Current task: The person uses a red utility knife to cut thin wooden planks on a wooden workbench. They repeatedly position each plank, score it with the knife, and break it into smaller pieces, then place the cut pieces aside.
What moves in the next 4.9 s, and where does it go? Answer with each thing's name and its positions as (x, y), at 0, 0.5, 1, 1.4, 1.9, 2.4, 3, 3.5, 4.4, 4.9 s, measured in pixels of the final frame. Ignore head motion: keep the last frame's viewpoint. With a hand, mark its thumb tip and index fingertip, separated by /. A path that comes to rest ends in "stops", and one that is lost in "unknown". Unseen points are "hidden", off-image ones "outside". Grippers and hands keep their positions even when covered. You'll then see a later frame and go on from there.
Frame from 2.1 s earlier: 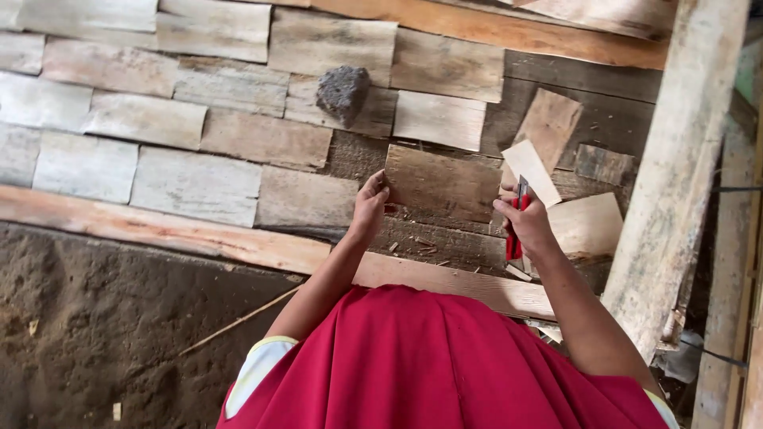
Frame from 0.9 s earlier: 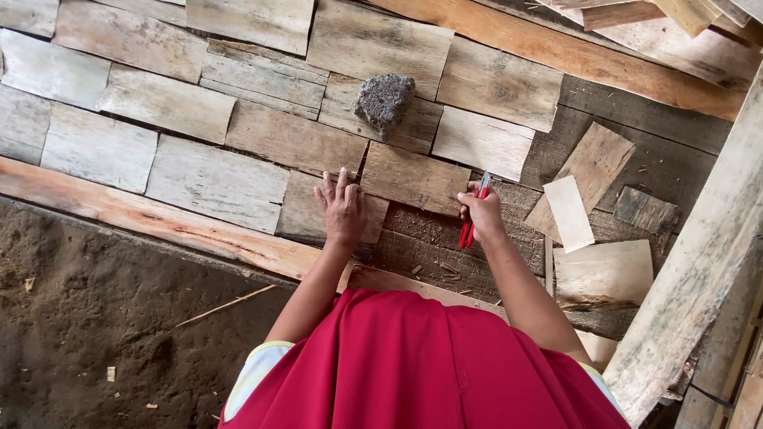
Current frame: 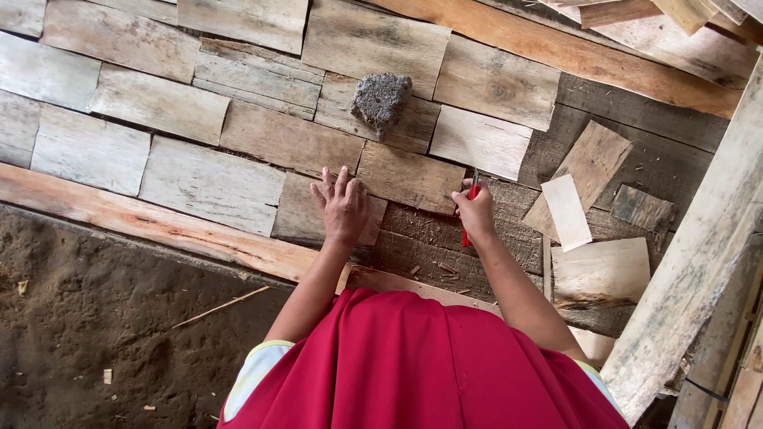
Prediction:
red utility knife: (471, 205) (472, 205) (468, 196) (471, 199) (486, 231) (555, 280) (582, 318) (589, 319) (602, 323) (568, 336)
pale wide wood sheet: (601, 272) (601, 272) (601, 272) (601, 272) (601, 272) (601, 272) (601, 272) (599, 268) (559, 269) (537, 267)
left hand: (366, 193)/(358, 181) (374, 189)/(371, 176) (409, 196)/(407, 166) (409, 197)/(407, 166) (433, 222)/(441, 200) (502, 295)/(513, 285) (541, 293)/(539, 281) (569, 287)/(556, 281) (517, 250)/(512, 236) (498, 241)/(503, 240)
right hand: (455, 194)/(465, 184) (455, 197)/(466, 186) (449, 201)/(462, 188) (452, 200)/(465, 188) (472, 231)/(480, 222) (550, 283)/(557, 277) (571, 313)/(572, 303) (579, 309)/(581, 302) (597, 301)/(601, 295) (562, 314)/(568, 317)

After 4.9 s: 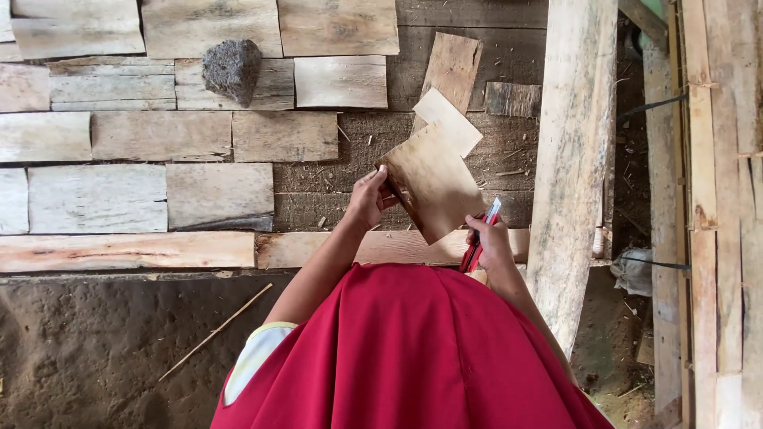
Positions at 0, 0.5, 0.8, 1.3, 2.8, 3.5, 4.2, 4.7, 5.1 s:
red utility knife: (479, 236) (462, 229) (471, 227) (491, 225) (476, 211) (467, 149) (450, 151) (437, 147) (444, 127)
pale wide wood sheet: (432, 182) (418, 170) (415, 188) (464, 171) (422, 173) (408, 185) (384, 173) stops
small white wood piece: (448, 122) (448, 122) (448, 122) (448, 122) (448, 122) (440, 117) (459, 126) (471, 122) (471, 122)
left hand: (385, 168)/(393, 167) (395, 181)/(394, 173) (395, 187)/(397, 177) (422, 192)/(422, 176) (379, 164)/(380, 142) (372, 171)/(362, 148) (347, 156)/(337, 128) (342, 151)/(335, 122) (346, 154)/(340, 126)
right hand: (467, 218)/(475, 219) (449, 208)/(459, 210) (445, 211)/(452, 199) (479, 205)/(485, 201) (460, 191)/(468, 190) (445, 155)/(461, 119) (425, 139)/(444, 132) (414, 148)/(443, 119) (421, 139)/(451, 119)

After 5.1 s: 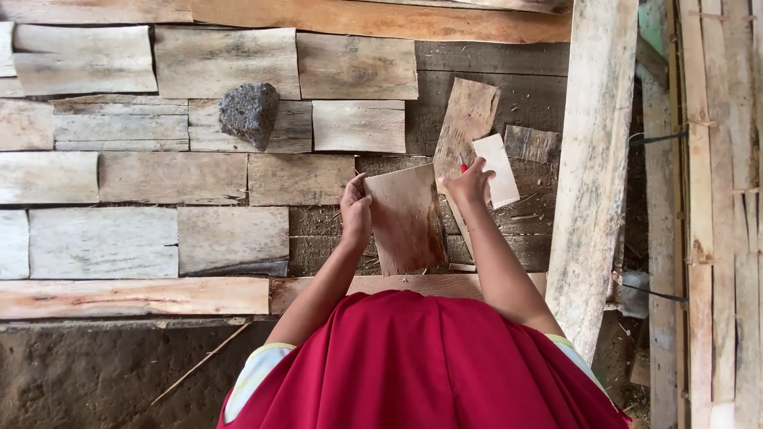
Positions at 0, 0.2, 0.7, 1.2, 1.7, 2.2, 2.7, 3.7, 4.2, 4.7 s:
red utility knife: (467, 173) (470, 170) (481, 170) (474, 174) (475, 174) (482, 174) (524, 189) (498, 223) (501, 219) (511, 210)
pale wide wood sheet: (407, 219) (405, 223) (409, 234) (409, 234) (407, 235) (411, 236) (428, 222) (462, 204) stops
small white wood piece: (496, 170) (499, 171) (497, 170) (498, 171) (497, 170) (497, 171) (514, 171) (523, 175) stops
left hand: (372, 201)/(366, 173) (367, 206)/(358, 179) (370, 220)/(359, 192) (371, 221)/(361, 194) (372, 224)/(360, 196) (375, 222)/(365, 196) (387, 206)/(379, 181) (435, 192)/(444, 167) (465, 215)/(472, 185) (462, 215)/(470, 187)
right hand: (444, 184)/(475, 165) (448, 181)/(483, 161) (464, 177)/(489, 169) (453, 186)/(488, 172) (451, 188)/(490, 172) (458, 189)/(497, 172) (506, 199)/(539, 187) (490, 207)/(494, 206) (492, 205)/(496, 203) (500, 200)/(517, 192)

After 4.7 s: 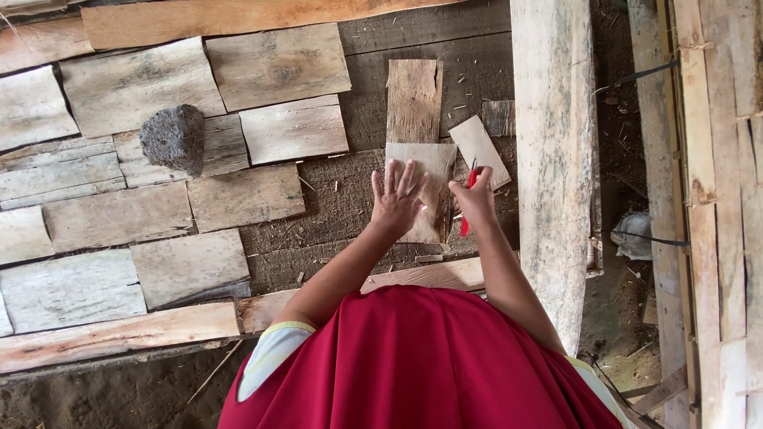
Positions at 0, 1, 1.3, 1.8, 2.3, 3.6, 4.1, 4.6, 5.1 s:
red utility knife: (469, 197) (447, 176) (447, 181) (444, 189) (442, 185) (440, 242) (445, 257) (448, 214) (442, 226)
left hand: (421, 207)/(425, 175) (422, 227)/(426, 174) (420, 225)/(425, 175) (420, 226)/(424, 175) (421, 225)/(424, 177) (412, 220)/(425, 173) (420, 222)/(423, 174) stops
right hand: (455, 188)/(473, 175) (435, 166)/(443, 162) (437, 164)/(445, 158) (431, 176)/(440, 171) (431, 183)/(442, 184) (434, 250)/(443, 244) (441, 266)/(449, 259) (437, 202)/(447, 195) (432, 212)/(440, 207)

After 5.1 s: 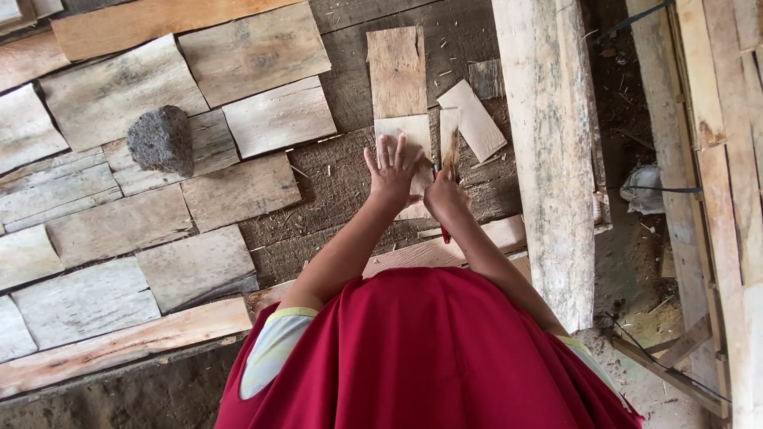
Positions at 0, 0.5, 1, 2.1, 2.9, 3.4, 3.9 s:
red utility knife: (440, 200) (440, 215) (443, 225) (457, 189) (413, 191) (422, 170) (408, 158)
pale wide wood sheet: (405, 166) (405, 166) (407, 167) (410, 178) (339, 217) (355, 172) (340, 167)
narrow dark-stained wood strip: (449, 150) (449, 150) (449, 150) (448, 159) (433, 155) stops
left hand: (419, 202)/(421, 154) (421, 205)/(421, 153) (429, 208)/(424, 152) (389, 166)/(384, 150) (358, 179)/(357, 187) (321, 195)/(297, 164) (308, 189)/(283, 170)
right hand: (428, 187)/(436, 181) (431, 212)/(440, 207) (435, 235)/(443, 228) (443, 185)/(449, 181) (387, 196)/(388, 181) (405, 164)/(410, 150) (390, 154)/(395, 138)

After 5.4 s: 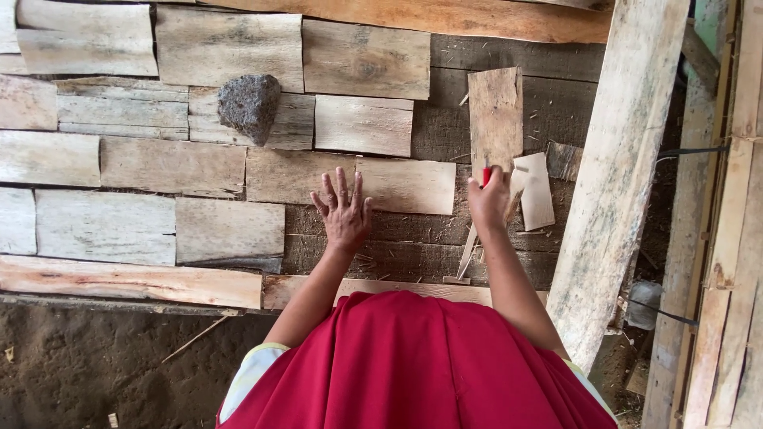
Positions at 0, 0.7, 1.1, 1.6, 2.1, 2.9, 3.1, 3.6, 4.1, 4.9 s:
red utility knife: (486, 181) (507, 140) (535, 138) (597, 165) (516, 178) (516, 179) (514, 177) (522, 186) (534, 183) (514, 159)
small white wood piece: (534, 191) (534, 191) (534, 191) (534, 191) hidden hidden hidden (519, 190) (516, 195) (551, 161)
long brown wood sheet: (496, 126) (495, 133) (501, 126) (612, 97) (498, 128) (477, 136) stops
left hand: (368, 197)/(360, 170) (425, 211)/(430, 191) (424, 207)/(428, 190) (462, 191)/(462, 171) (432, 161)/(425, 140) (439, 181)/(439, 151) stops
right hand: (473, 184)/(484, 174) (491, 158)/(519, 131) (517, 152)/(524, 140) (584, 138)/(601, 139) (517, 149)/(521, 158) (515, 155)/(523, 163) (512, 152)/(519, 161) (502, 193)/(527, 180) (517, 186)/(537, 181) (499, 151)/(516, 129)

